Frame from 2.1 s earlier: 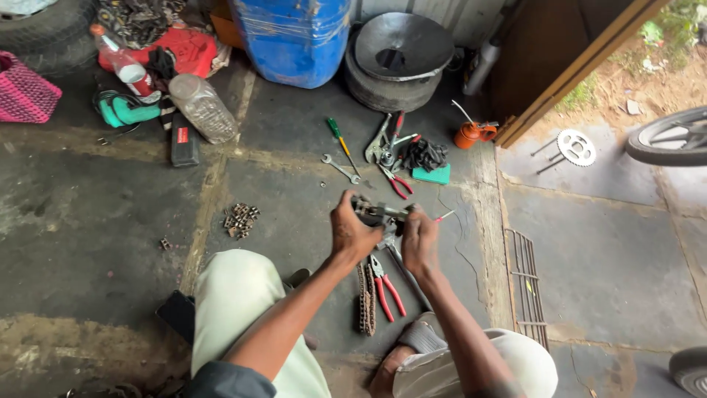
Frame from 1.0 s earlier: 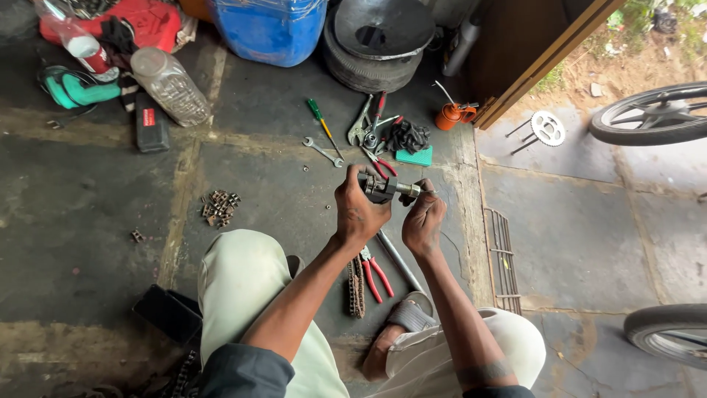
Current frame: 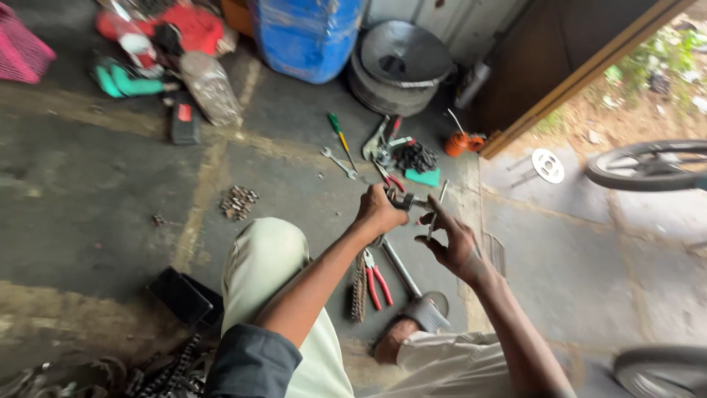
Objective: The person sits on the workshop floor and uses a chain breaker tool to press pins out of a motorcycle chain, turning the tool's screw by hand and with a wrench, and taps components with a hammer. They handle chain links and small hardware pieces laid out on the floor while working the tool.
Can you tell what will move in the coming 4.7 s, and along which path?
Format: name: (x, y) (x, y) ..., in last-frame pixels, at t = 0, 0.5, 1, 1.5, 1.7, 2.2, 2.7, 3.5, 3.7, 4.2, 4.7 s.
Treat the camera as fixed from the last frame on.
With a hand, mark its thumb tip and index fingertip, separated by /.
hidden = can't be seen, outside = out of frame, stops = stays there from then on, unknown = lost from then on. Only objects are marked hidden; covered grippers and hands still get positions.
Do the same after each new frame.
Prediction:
chain breaker tool with T-handle: (408, 201) (408, 220) (388, 225) (400, 221) (405, 218) (407, 207) (408, 180) (411, 203) (412, 204) (408, 206) (410, 216)
rusty motorcycle chain: (358, 285) (384, 289) (390, 282) (393, 273) (392, 272) (395, 264) (391, 260) (391, 260) (390, 261) (389, 262) (384, 272)
left hand: (407, 215)/(389, 190) (396, 226)/(392, 216) (393, 242)/(385, 232) (414, 238)/(395, 219) (422, 242)/(402, 219) (419, 213)/(407, 205) (417, 189)/(402, 170) (412, 220)/(404, 195) (412, 223)/(406, 197) (410, 226)/(404, 202) (410, 235)/(402, 210)
right hand: (420, 244)/(432, 192) (427, 227)/(428, 207) (394, 244)/(410, 225) (404, 231)/(421, 210) (412, 228)/(423, 212) (414, 216)/(433, 213) (428, 166)/(429, 168) (431, 245)/(430, 192) (433, 236)/(432, 194) (433, 203)/(434, 189) (432, 220)/(435, 204)

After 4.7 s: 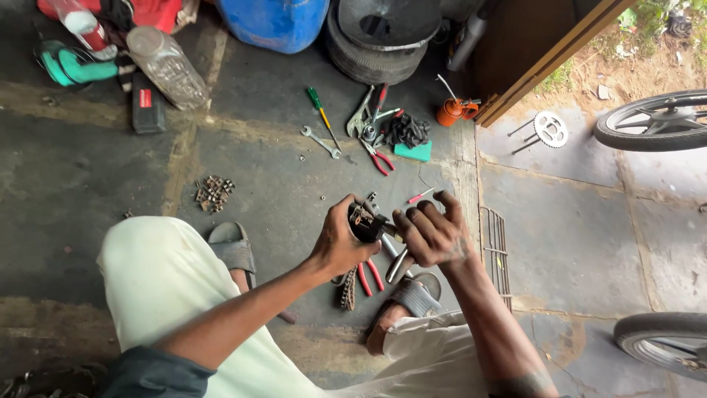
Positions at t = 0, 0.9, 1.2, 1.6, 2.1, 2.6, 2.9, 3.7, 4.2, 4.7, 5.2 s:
chain breaker tool with T-handle: (374, 226) (374, 222) (378, 217) (379, 178) (378, 194) (373, 177) (378, 177) (366, 226) (370, 260) (376, 261) (380, 268)
rusty motorcycle chain: (348, 287) (348, 294) (347, 295) (349, 280) (348, 288) (347, 289) (348, 290) (349, 295) (346, 301) (349, 298) (373, 252)
left hand: (377, 244)/(368, 217) (382, 236)/(369, 215) (387, 229)/(373, 211) (387, 187)/(365, 171) (381, 202)/(362, 176) (379, 182)/(359, 162) (378, 177)/(361, 159) (360, 249)/(349, 213) (361, 284)/(368, 257) (371, 285)/(364, 228) (384, 286)/(379, 260)
right hand: (397, 231)/(400, 213) (402, 222)/(410, 225) (400, 219)/(408, 217) (409, 177)/(406, 178) (416, 194)/(407, 190) (411, 181)/(406, 174) (417, 166)/(402, 188) (394, 267)/(380, 235) (397, 268)/(385, 264) (388, 309)/(383, 262) (424, 260)/(415, 273)

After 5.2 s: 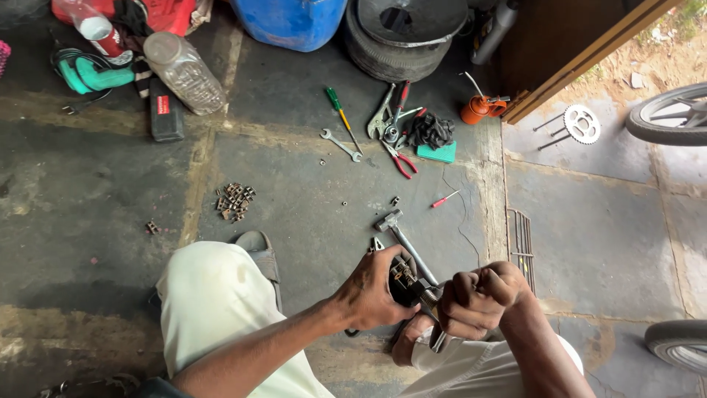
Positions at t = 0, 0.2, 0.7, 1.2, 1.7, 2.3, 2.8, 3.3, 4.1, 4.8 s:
chain breaker tool with T-handle: (412, 291) (410, 285) (401, 259) (395, 261) (396, 262) (393, 261) (398, 259) (400, 255) (419, 190) (392, 204)
rusty motorcycle chain: (402, 272) (401, 268) (379, 306) (374, 307) (375, 312) (383, 312) (383, 315) (380, 319) (373, 305) (369, 303)
left hand: (416, 308)/(408, 280) (424, 310)/(411, 280) (416, 280)/(397, 255) (395, 282)/(386, 237) (407, 281)/(393, 247) (409, 279)/(405, 247) (423, 293)/(405, 260) (422, 264)/(408, 247) (424, 201)/(402, 173) (394, 217)/(378, 188)
right hand: (461, 285)/(451, 298) (455, 299)/(457, 301) (421, 250)/(438, 259) (423, 280)/(422, 278) (415, 276)/(409, 262) (417, 270)/(420, 261) (398, 281)/(415, 253) (403, 286)/(419, 254) (465, 156)/(448, 183) (396, 345)/(432, 322)

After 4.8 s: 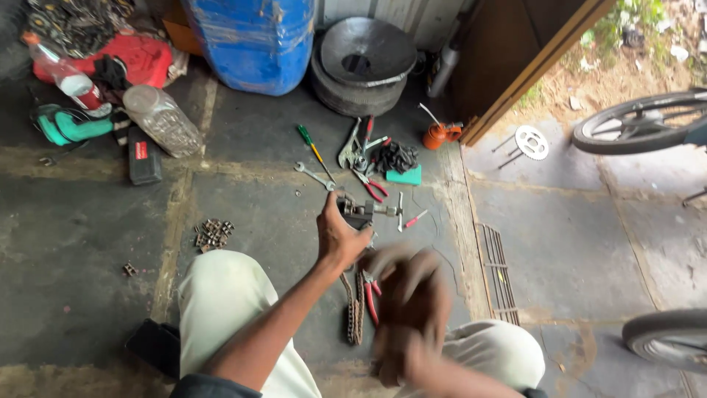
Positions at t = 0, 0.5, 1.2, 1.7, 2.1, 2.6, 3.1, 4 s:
rusty motorcycle chain: (355, 306) (355, 290) (345, 312) (341, 307) (344, 304) (348, 304) (357, 304) (356, 302)
left hand: (369, 223)/(351, 198) (368, 222)/(348, 198) (363, 222)/(339, 192) (358, 234)/(340, 207) (360, 236)/(344, 205) (370, 224)/(351, 204) (377, 211)/(354, 190) (379, 211)/(354, 189)
right hand: (375, 324)/(402, 295) outside/(467, 389) (452, 139)/(441, 118) (380, 241)/(387, 212) (379, 239)/(394, 219) (391, 209)/(396, 204) (406, 197)/(399, 212) (405, 191)/(408, 201)

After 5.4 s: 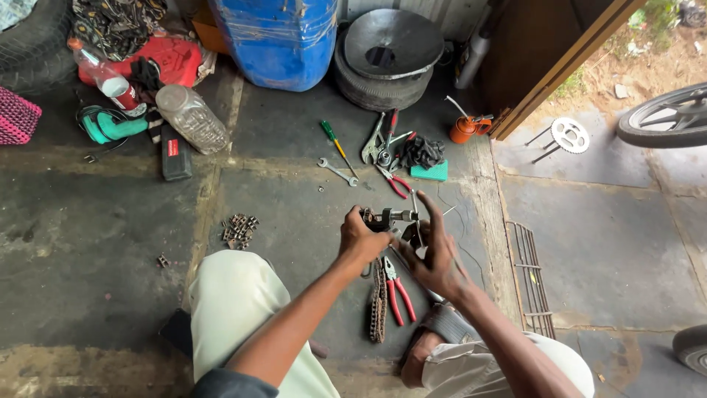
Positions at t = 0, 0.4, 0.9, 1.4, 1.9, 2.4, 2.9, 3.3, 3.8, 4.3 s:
chain breaker tool with T-handle: (386, 219) (385, 224) (385, 226) (387, 233) (386, 245) (387, 249) (388, 251) (390, 253) (392, 256) (399, 256)
rusty motorcycle chain: (378, 302) (380, 299) (375, 299) (372, 298) (374, 303) (374, 305) (376, 306) (375, 307) (374, 310) (368, 314)
left hand: (395, 233)/(370, 216) (385, 245)/(373, 227) (384, 247)/(363, 215) (386, 255)/(371, 218) (392, 269)/(382, 232) (393, 273)/(382, 235) (397, 275)/(386, 238) (401, 279)/(386, 238) (406, 280)/(382, 226) (417, 276)/(401, 252)
right hand: (403, 243)/(424, 192) (406, 267)/(407, 210) (405, 271)/(406, 214) (412, 250)/(406, 223) (404, 260)/(392, 236) (408, 260)/(399, 238) (399, 276)/(396, 243) (400, 281)/(402, 245) (398, 281)/(400, 240) (408, 282)/(408, 248)

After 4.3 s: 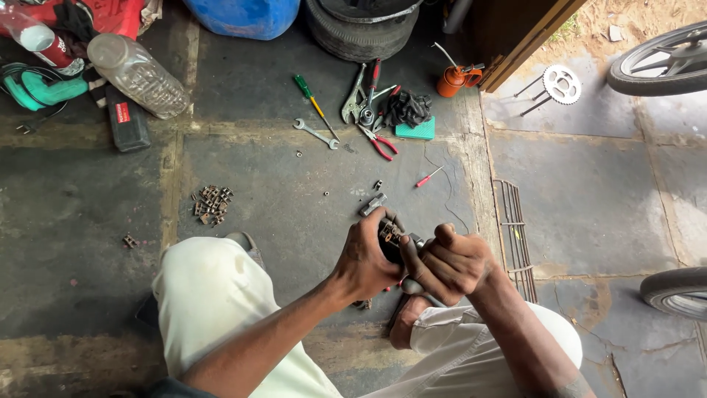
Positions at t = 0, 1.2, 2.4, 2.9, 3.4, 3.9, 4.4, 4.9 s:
chain breaker tool with T-handle: (394, 242) (385, 226) (389, 240) (399, 244) (405, 243) (405, 239) (412, 240) (403, 209)
rusty motorcycle chain: (362, 303) (368, 286) (372, 295) (365, 304) (360, 305) (360, 308) (357, 315) (366, 300)
left hand: (414, 260)/(396, 235) (394, 246)/(385, 208) (407, 267)/(390, 243) (401, 267)/(390, 227) (415, 259)/(401, 234) (425, 262)/(401, 225) (415, 251)/(403, 230) (409, 223)/(394, 210)
right hand: (406, 277)/(405, 236) (417, 235)/(399, 223) (419, 239)/(425, 239) (433, 235)/(439, 239) (438, 235)/(442, 242) (429, 235)/(444, 237) (448, 231)/(456, 244) (433, 210)/(439, 202)

